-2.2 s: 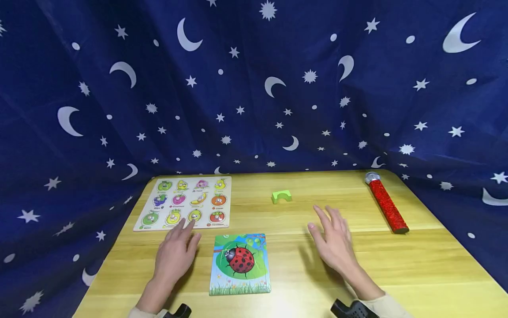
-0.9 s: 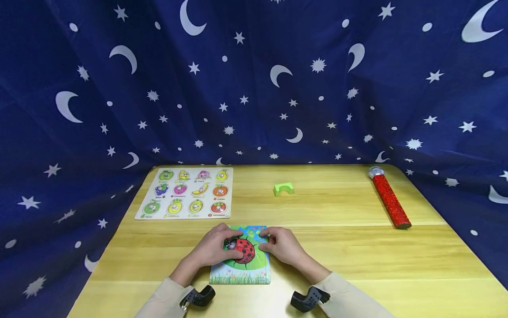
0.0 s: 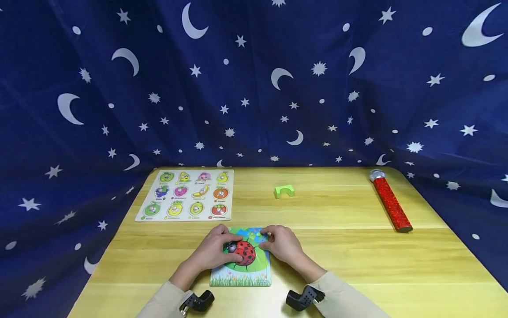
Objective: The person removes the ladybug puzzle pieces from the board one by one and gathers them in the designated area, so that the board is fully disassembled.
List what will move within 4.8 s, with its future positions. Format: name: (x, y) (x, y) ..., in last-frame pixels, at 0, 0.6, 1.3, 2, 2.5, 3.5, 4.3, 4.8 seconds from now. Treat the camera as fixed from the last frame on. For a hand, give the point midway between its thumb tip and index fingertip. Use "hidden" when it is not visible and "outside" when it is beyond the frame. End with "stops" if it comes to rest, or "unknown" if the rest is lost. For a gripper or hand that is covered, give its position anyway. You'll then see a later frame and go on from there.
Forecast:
blue and green corner puzzle piece: (256, 236) (256, 236) (258, 236) (258, 236) (257, 236) (341, 234) (350, 238) (338, 237)
right hand: (265, 243) (266, 244) (266, 243) (266, 243) (266, 243) (355, 235) (367, 240) (353, 241)

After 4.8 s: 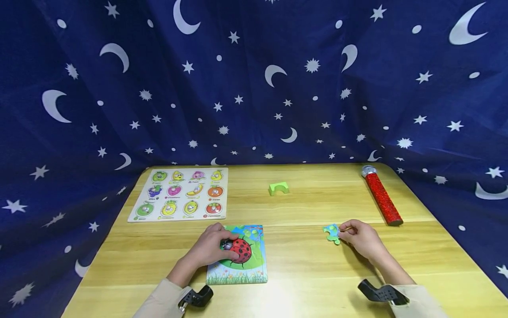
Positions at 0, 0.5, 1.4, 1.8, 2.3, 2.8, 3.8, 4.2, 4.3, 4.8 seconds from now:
blue and green corner puzzle piece: (333, 232) (326, 231) (322, 226) (330, 229) stops
right hand: (347, 236) (341, 232) (319, 229) (262, 244) stops

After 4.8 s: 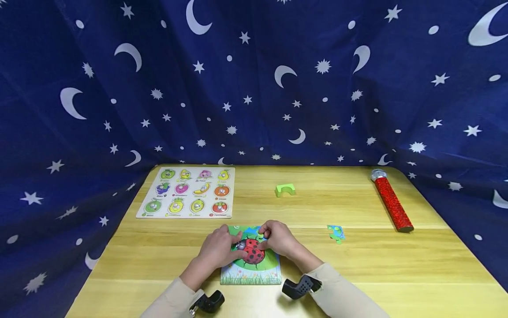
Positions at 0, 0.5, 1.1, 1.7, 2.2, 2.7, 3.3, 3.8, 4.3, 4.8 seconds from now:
blue, green and red edge puzzle piece: (252, 234) (253, 234) (252, 234) (253, 234) (253, 233) (277, 229) (314, 231) stops
right hand: (264, 244) (264, 244) (265, 240) (264, 238) (265, 240) (294, 234) (331, 235) (326, 235) (328, 236) (329, 238)

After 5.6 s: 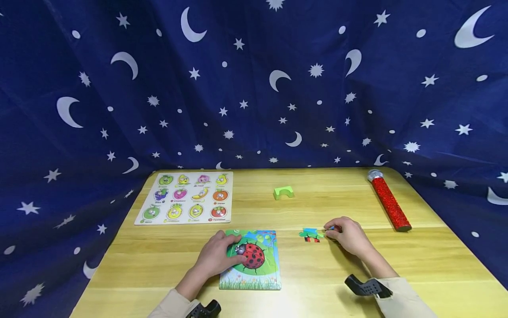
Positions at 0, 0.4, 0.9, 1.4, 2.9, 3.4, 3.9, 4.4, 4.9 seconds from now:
right hand: (332, 235) (324, 237) (321, 237) (286, 242) (246, 254) stops

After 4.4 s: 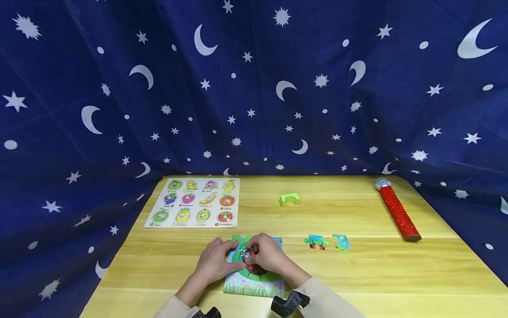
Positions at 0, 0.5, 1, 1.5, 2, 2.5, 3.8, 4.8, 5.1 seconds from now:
ladybug puzzle board: (254, 265) (254, 265) (254, 265) (255, 266) (255, 265) (255, 265) (254, 265) (240, 269) (240, 268)
green corner puzzle piece with ladybug head: (241, 243) (242, 243) (241, 244) (241, 243) (240, 244) (241, 245) (241, 244) (297, 238) (292, 241)
left hand: (246, 259) (246, 259) (246, 259) (246, 258) (245, 255) (245, 254) (246, 255) (231, 258) (231, 258)
right hand: (251, 260) (252, 260) (251, 258) (250, 256) (249, 256) (249, 255) (252, 257) (309, 246) (305, 249)

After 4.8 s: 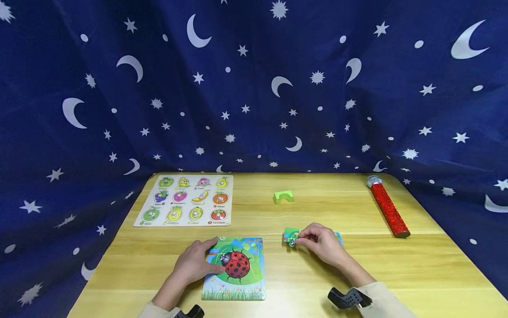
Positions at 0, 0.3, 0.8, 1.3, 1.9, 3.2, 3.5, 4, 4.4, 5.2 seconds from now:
left hand: (225, 257) (225, 257) (225, 256) (225, 256) (225, 256) (247, 266) stops
right hand: (304, 244) (300, 247) (296, 247) (297, 247) (300, 246) (253, 273) (256, 275) (261, 272) stops

